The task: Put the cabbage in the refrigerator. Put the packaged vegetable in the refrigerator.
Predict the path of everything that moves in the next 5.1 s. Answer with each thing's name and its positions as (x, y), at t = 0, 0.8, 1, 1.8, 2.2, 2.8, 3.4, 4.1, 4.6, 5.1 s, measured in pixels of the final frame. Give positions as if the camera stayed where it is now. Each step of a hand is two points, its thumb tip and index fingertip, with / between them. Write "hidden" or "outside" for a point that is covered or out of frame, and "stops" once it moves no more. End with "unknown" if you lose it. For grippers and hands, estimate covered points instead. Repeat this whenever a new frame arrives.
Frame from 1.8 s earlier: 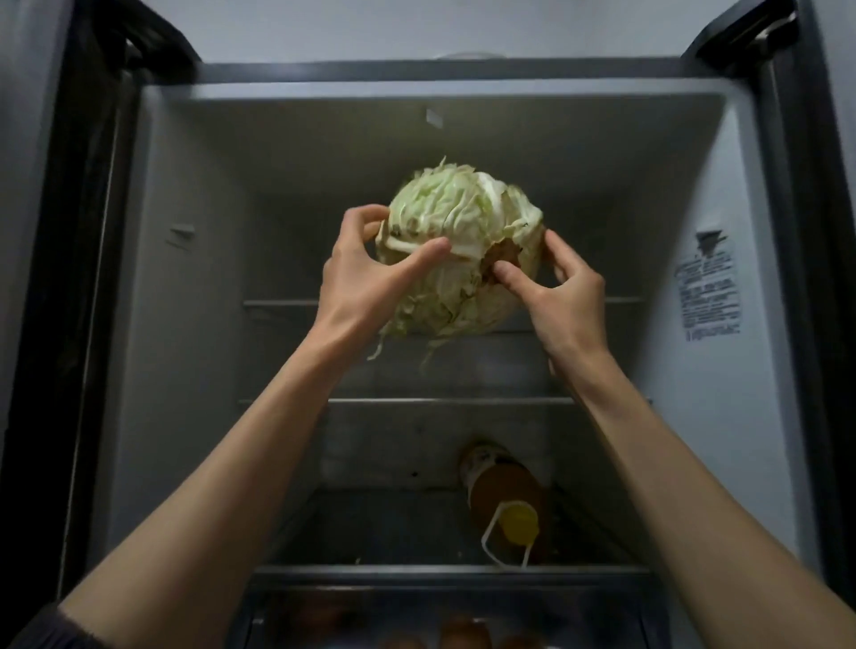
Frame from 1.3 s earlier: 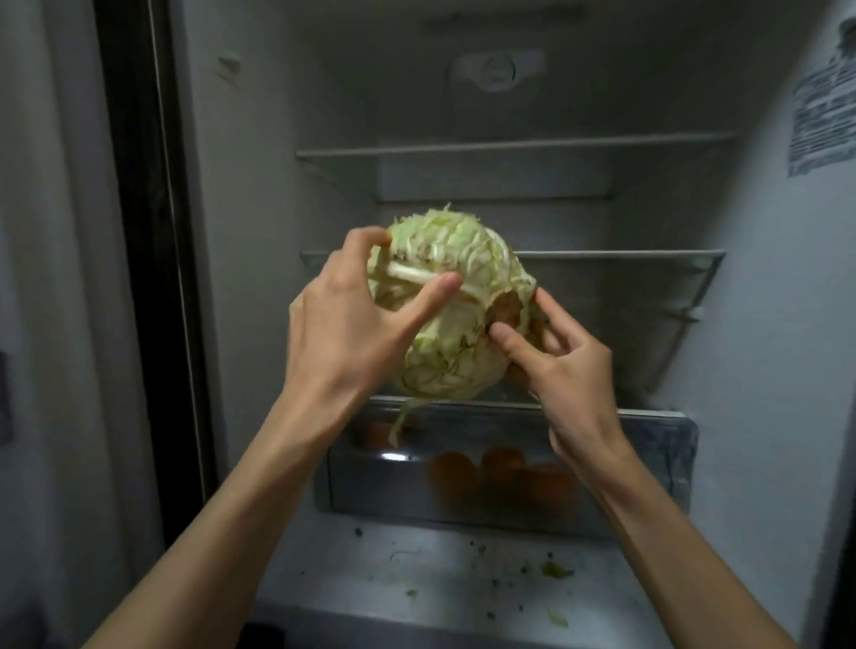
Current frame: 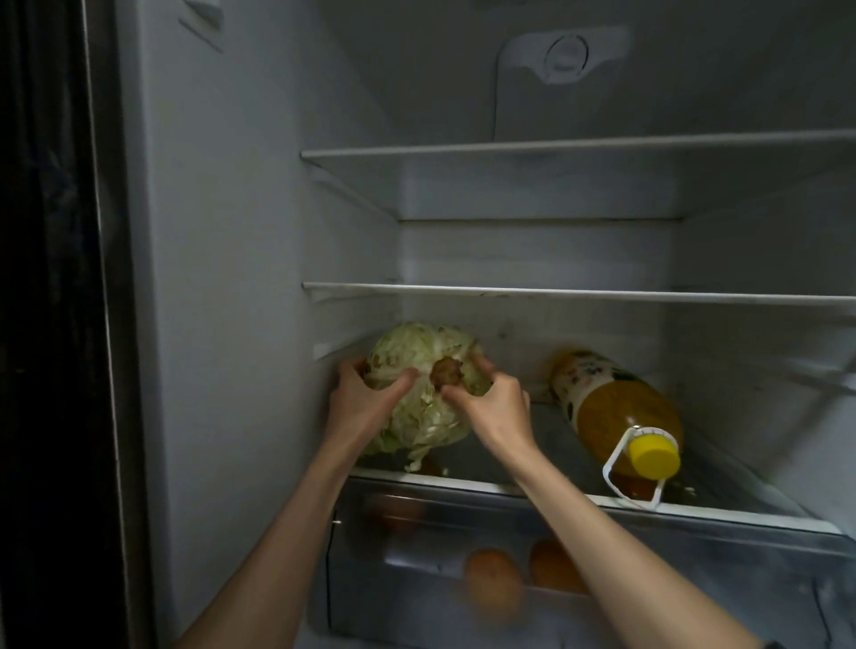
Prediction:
pale green cabbage: (421, 388) (439, 376) (437, 383) stops
left hand: (416, 369)/(367, 357) (421, 390)/(399, 346) (425, 413)/(408, 374) unknown
right hand: (439, 384)/(470, 352) (454, 407)/(470, 377) (471, 432)/(492, 379) unknown

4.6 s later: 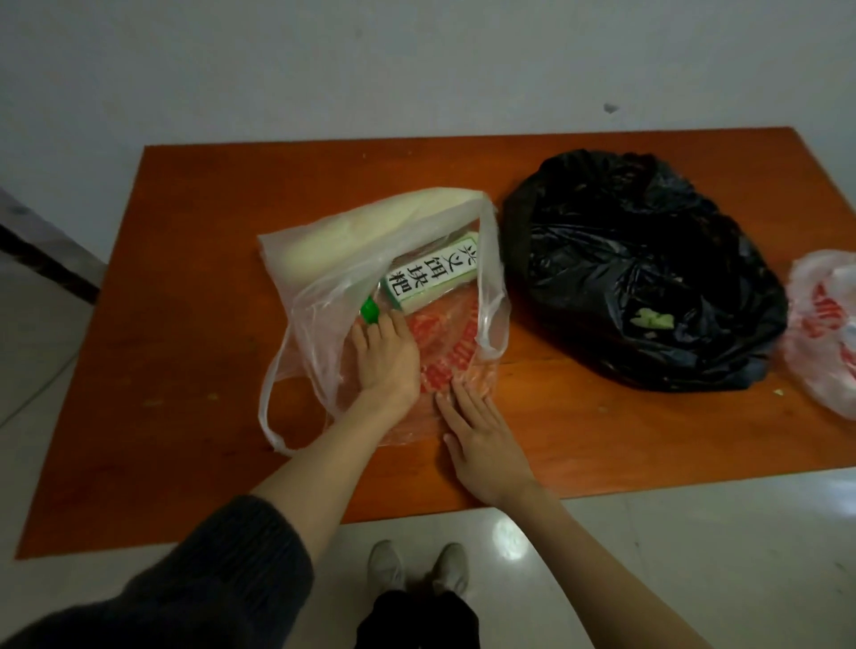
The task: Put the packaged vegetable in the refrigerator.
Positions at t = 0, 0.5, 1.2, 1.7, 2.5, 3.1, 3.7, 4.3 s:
green and white food package: (428, 272) (440, 302) (364, 371) outside hidden hidden hidden hidden
left hand: (397, 351)/(390, 303) (421, 359)/(416, 345) (341, 216)/(350, 227) unknown
right hand: (445, 430)/(438, 385) (458, 426)/(445, 384) (356, 458)/(372, 359) outside unknown

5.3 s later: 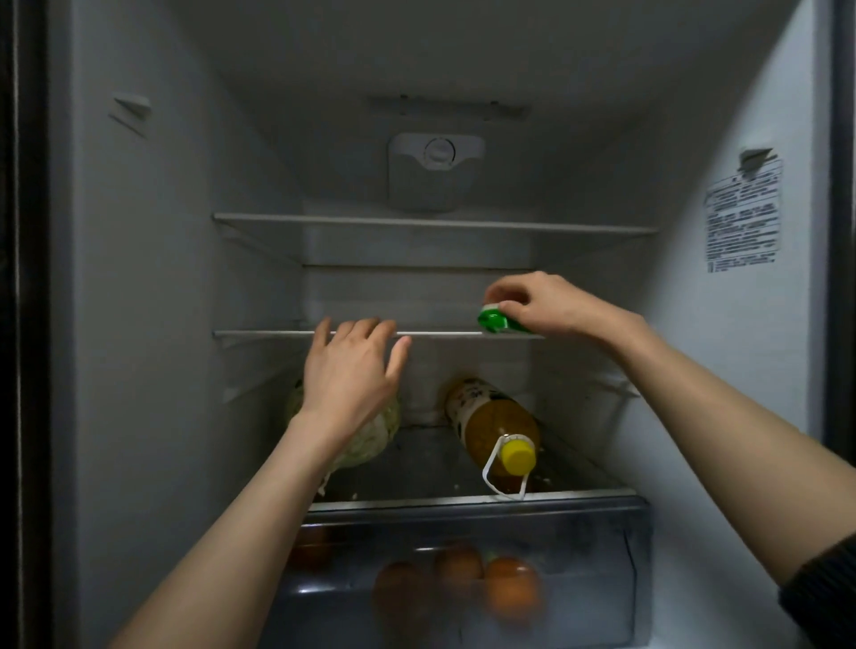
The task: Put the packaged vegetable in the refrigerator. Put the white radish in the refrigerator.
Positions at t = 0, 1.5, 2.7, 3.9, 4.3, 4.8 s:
green and white food package: (500, 320) (651, 334) hidden hidden hidden hidden
left hand: (405, 337)/(394, 319) (326, 607)/(289, 515) unknown
right hand: (497, 304)/(481, 301) (387, 556)/(405, 442) unknown

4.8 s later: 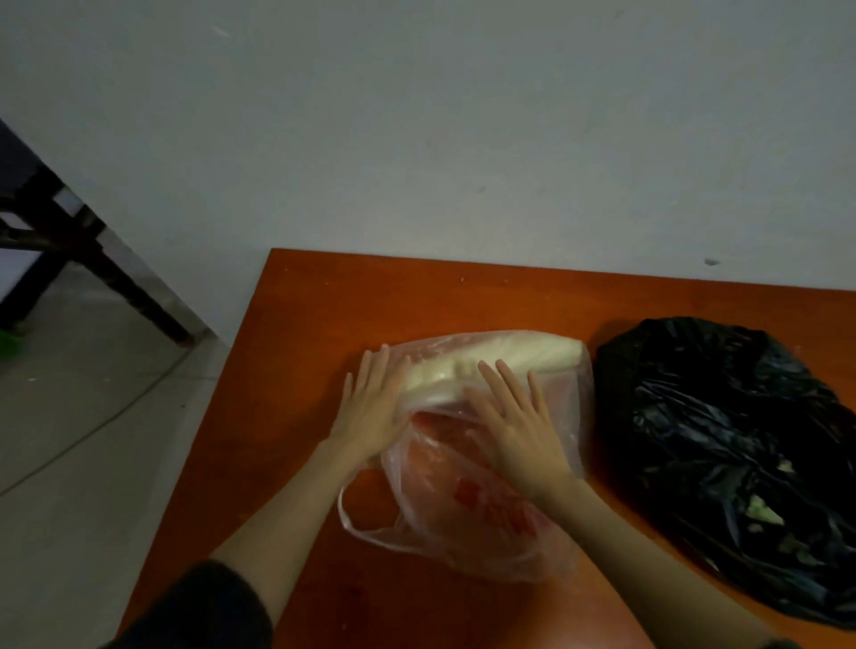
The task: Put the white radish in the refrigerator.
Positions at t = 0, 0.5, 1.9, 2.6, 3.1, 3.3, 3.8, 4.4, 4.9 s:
long white radish: (481, 360) (483, 375) (491, 372) (549, 384) (570, 383) (579, 391) (846, 291) hidden hidden
clear plastic bag with red print: (471, 462) (522, 407) (532, 383) (488, 487) (505, 536) (505, 536) (505, 536) (505, 536) hidden
left hand: (412, 405)/(404, 351) (440, 452)/(446, 429) (473, 432)/(470, 407) (474, 396)/(444, 309) (568, 413)/(549, 333) (575, 435)/(568, 350) outside unknown
right hand: (465, 428)/(466, 382) (485, 455)/(491, 451) (483, 434)/(531, 390) (551, 331)/(603, 277) (549, 382)/(604, 330) (560, 386)/(618, 334) outside unknown

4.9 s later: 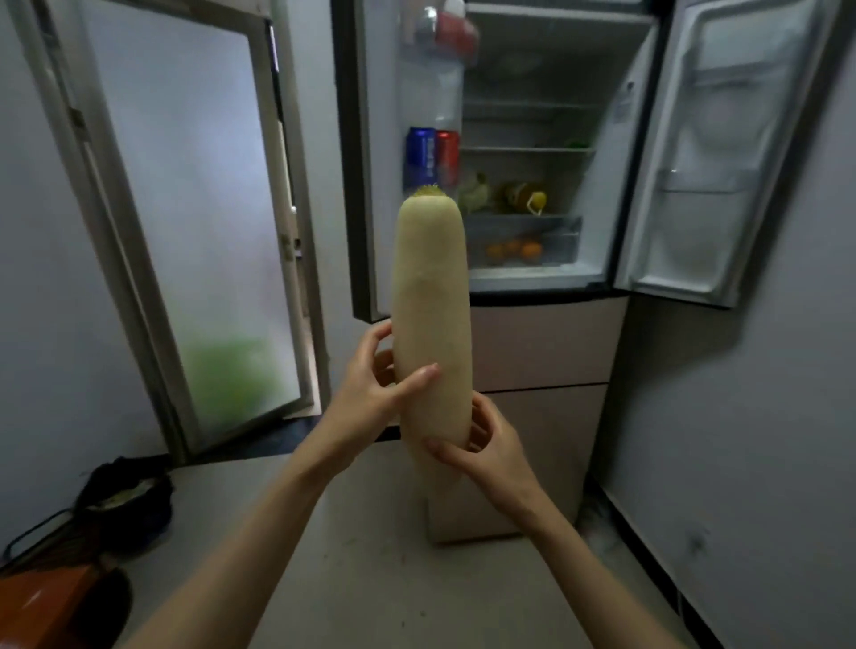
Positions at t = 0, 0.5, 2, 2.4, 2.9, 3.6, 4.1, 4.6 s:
long white radish: (433, 341) (558, 259) (563, 147) (564, 133) (559, 130) (560, 138) (560, 138) (551, 140)
left hand: (443, 368)/(411, 320) (565, 258)/(547, 242) (556, 133)/(543, 134) (550, 124)/(544, 130) (561, 117)/(545, 126) (559, 125)/(555, 129) (553, 128)/(550, 137) (551, 133)/(551, 116)
right hand: (422, 442)/(446, 389) (557, 305)/(568, 282) (571, 137)/(566, 142) (569, 119)/(565, 124) (568, 115)/(558, 122) (558, 143)/(568, 127) (559, 141)/(568, 132) (560, 141)/(572, 122)

